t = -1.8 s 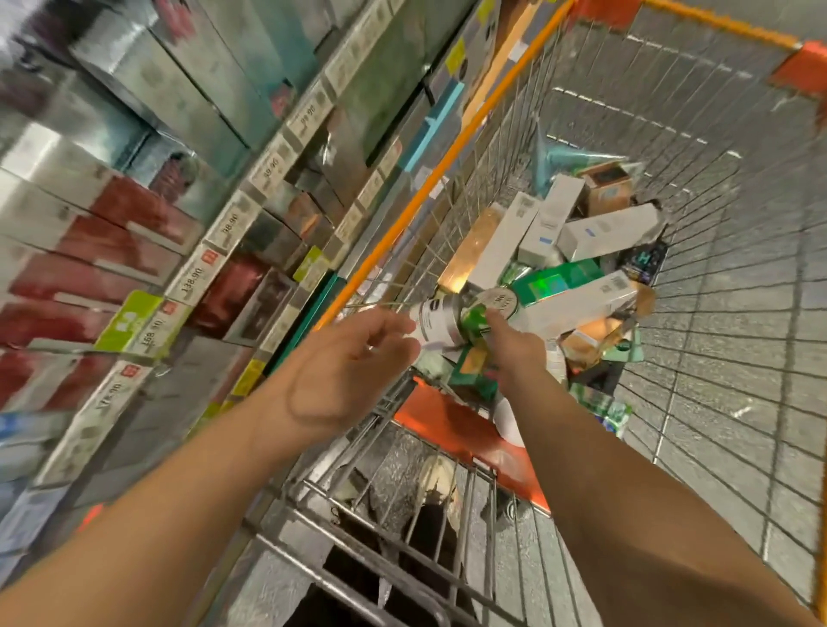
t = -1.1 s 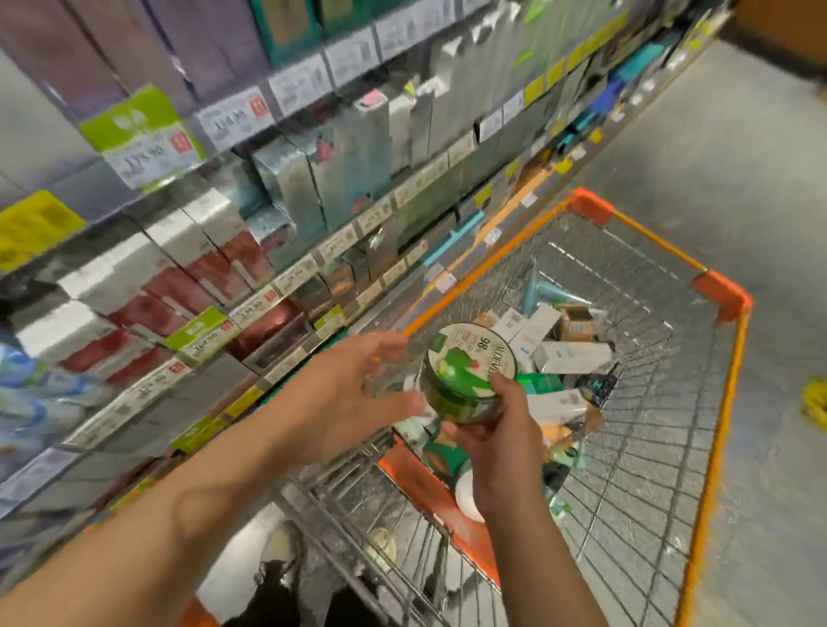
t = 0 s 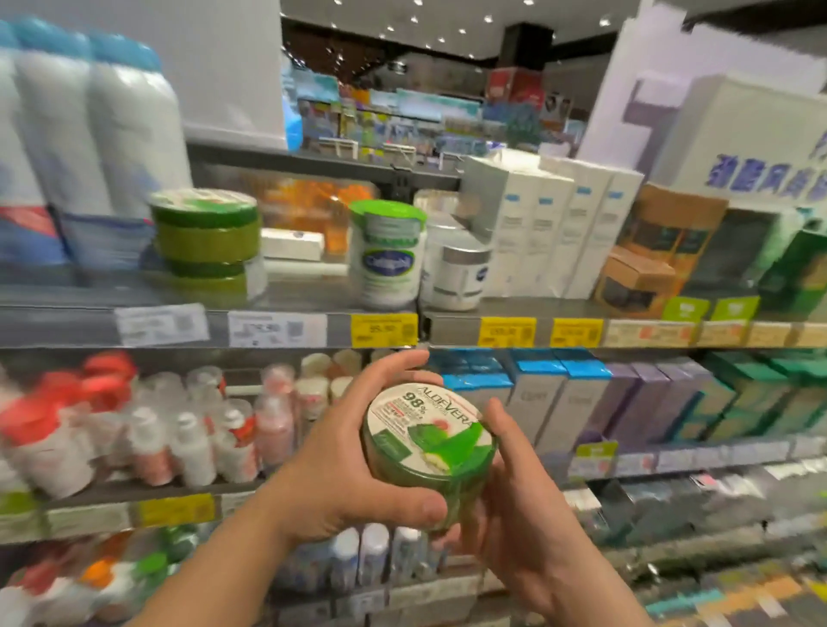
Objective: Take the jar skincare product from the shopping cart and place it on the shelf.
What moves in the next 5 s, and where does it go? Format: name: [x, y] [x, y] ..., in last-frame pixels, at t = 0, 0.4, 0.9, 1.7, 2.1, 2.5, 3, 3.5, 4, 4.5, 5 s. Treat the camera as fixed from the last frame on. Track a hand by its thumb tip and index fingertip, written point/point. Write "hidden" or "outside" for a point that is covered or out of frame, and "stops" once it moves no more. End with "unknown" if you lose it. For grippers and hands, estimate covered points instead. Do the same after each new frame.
green aloe vera gel jar: [429, 449] [253, 347] [144, 192] [184, 163] [189, 173] [191, 174] [191, 174] [197, 176] stops
left hand: [435, 510]/[425, 359] [274, 399]/[245, 262] [179, 211]/[120, 93] [151, 191]/[145, 121] [161, 202]/[147, 124] [162, 209]/[150, 144] [157, 201]/[154, 165] [162, 200]/[159, 166] [165, 198]/[161, 170] [114, 228]/[101, 188] [215, 419]/[271, 358]
right hand: [473, 403]/[401, 429] [310, 332]/[313, 311] [118, 274]/[193, 139] [165, 197]/[220, 132] [170, 208]/[221, 141] [170, 212]/[243, 137] [187, 216]/[247, 167] [191, 216]/[240, 166] [195, 214]/[236, 165] [203, 227]/[263, 197] [311, 404]/[327, 370]

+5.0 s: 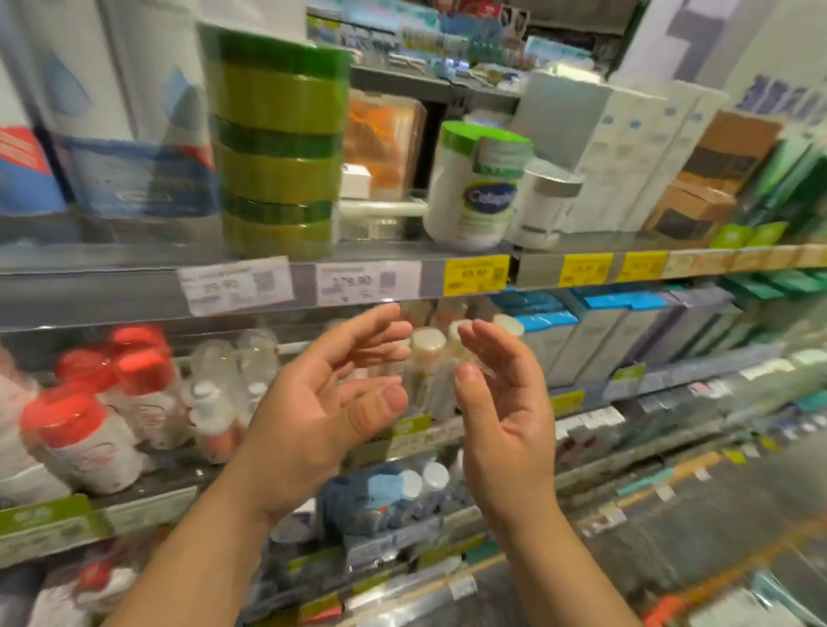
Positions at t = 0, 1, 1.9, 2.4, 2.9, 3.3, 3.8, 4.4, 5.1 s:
left hand: [416, 395]/[399, 315] outside outside outside outside outside outside outside outside
right hand: [470, 363]/[474, 324] outside outside outside outside outside outside outside outside

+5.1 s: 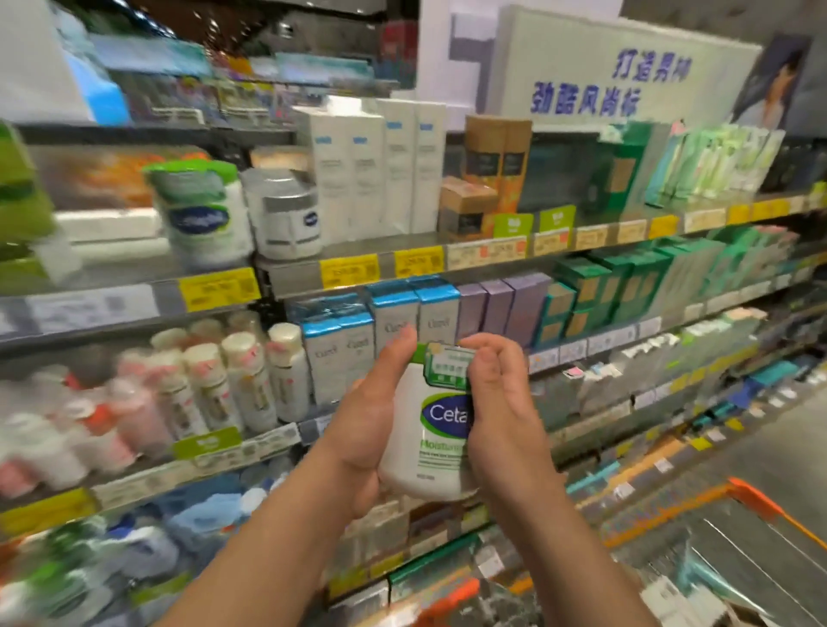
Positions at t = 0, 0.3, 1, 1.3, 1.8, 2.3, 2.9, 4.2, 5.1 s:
white Cetaphil jar with green lid: [437, 421] [238, 364] outside outside [18, 145] [55, 188] [84, 215] [21, 211] hidden
left hand: [414, 338]/[463, 366] [203, 275]/[291, 309] outside outside outside outside outside [235, 328]/[259, 291] outside
right hand: [469, 351]/[449, 356] [224, 301]/[259, 290] outside outside [6, 122]/[13, 80] [38, 164]/[40, 126] [82, 204]/[64, 159] [323, 334]/[339, 303] outside

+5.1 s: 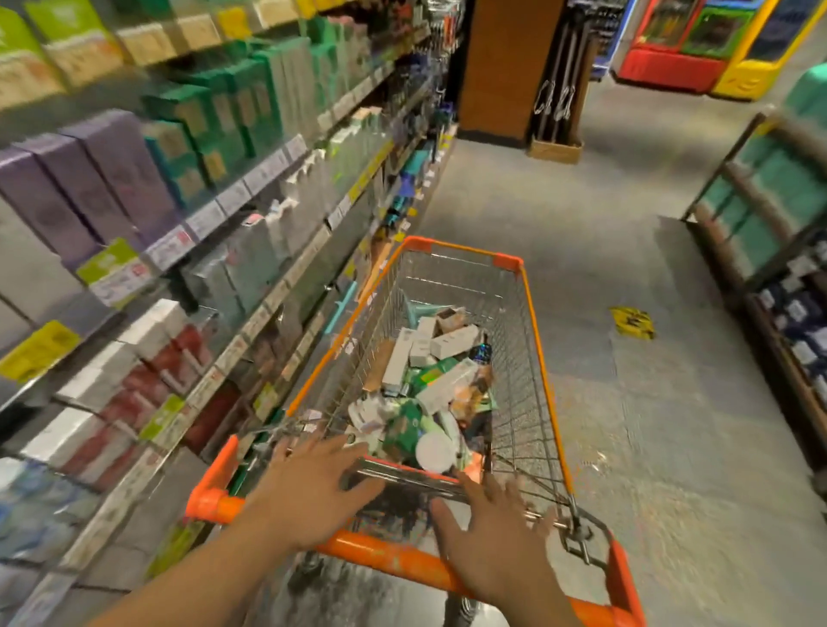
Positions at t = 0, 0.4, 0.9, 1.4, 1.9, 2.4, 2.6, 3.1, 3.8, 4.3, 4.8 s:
white Vaseline jar with silver lid: [435, 450] [435, 450] [435, 450] [435, 450] [435, 450] [435, 450] [435, 450] [435, 450] [448, 366] [457, 352] [458, 252]
wire shopping cart with orange trim: [433, 394] [454, 381] [461, 338] [443, 289] [441, 274] [444, 267] [449, 264] [466, 258] stops
left hand: [385, 474]/[372, 435] [389, 461]/[381, 427] [408, 397]/[395, 377] [414, 339]/[405, 324] [418, 321]/[409, 311] [421, 316]/[412, 316] [425, 306]/[405, 326] [440, 295]/[435, 304] [416, 296]/[414, 301] [426, 284]/[425, 296] [444, 233]/[443, 235]
right hand: [433, 490]/[463, 460] [441, 476]/[464, 450] [453, 411]/[472, 392] [455, 352]/[473, 341] [458, 337]/[474, 330] [466, 327]/[474, 330] [472, 319]/[475, 332] [453, 315]/[465, 321] [439, 338]/[463, 361] [455, 328]/[469, 348] [457, 246]/[470, 251]

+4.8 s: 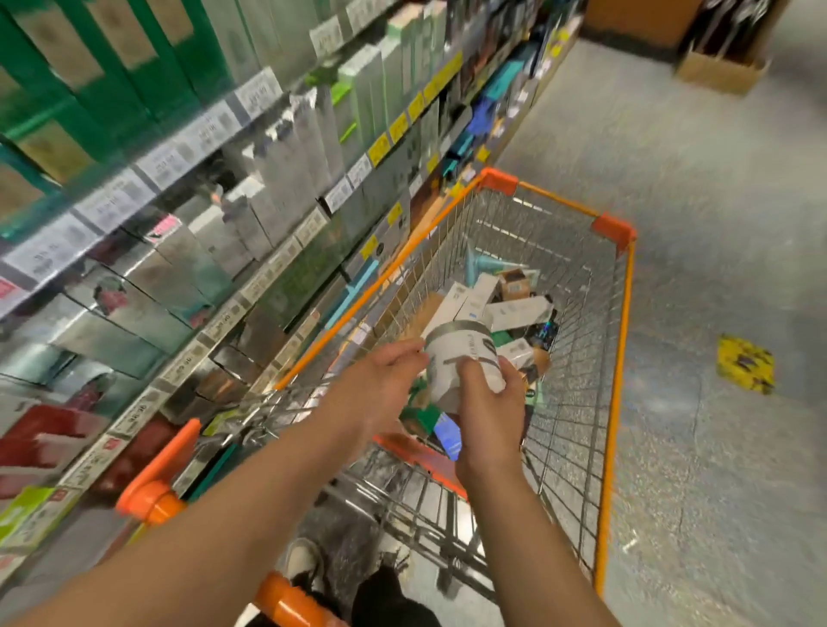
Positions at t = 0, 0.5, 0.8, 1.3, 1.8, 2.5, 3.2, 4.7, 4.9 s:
white Vaseline jar with silver lid: [463, 363] [397, 304] [219, 271] outside hidden hidden hidden hidden hidden
left hand: [433, 347]/[438, 339] [382, 243]/[370, 230] [149, 189]/[191, 213] unknown
right hand: [460, 359]/[493, 350] [363, 332]/[419, 267] [123, 307]/[193, 136] unknown

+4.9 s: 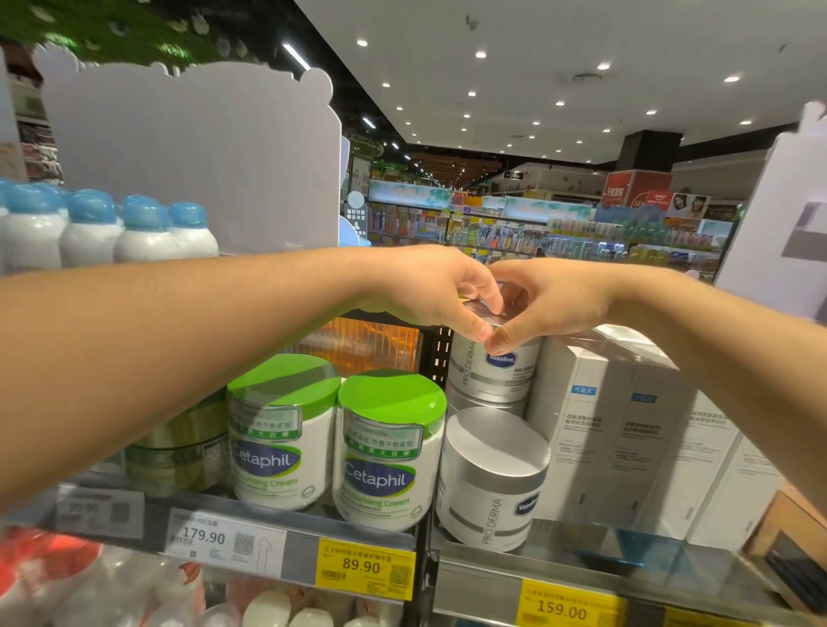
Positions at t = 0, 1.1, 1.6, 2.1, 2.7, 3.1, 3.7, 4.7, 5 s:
left hand: [491, 333]/[503, 310] [259, 402]/[355, 251] outside unknown
right hand: [484, 352]/[469, 301] [550, 299]/[529, 262] outside unknown

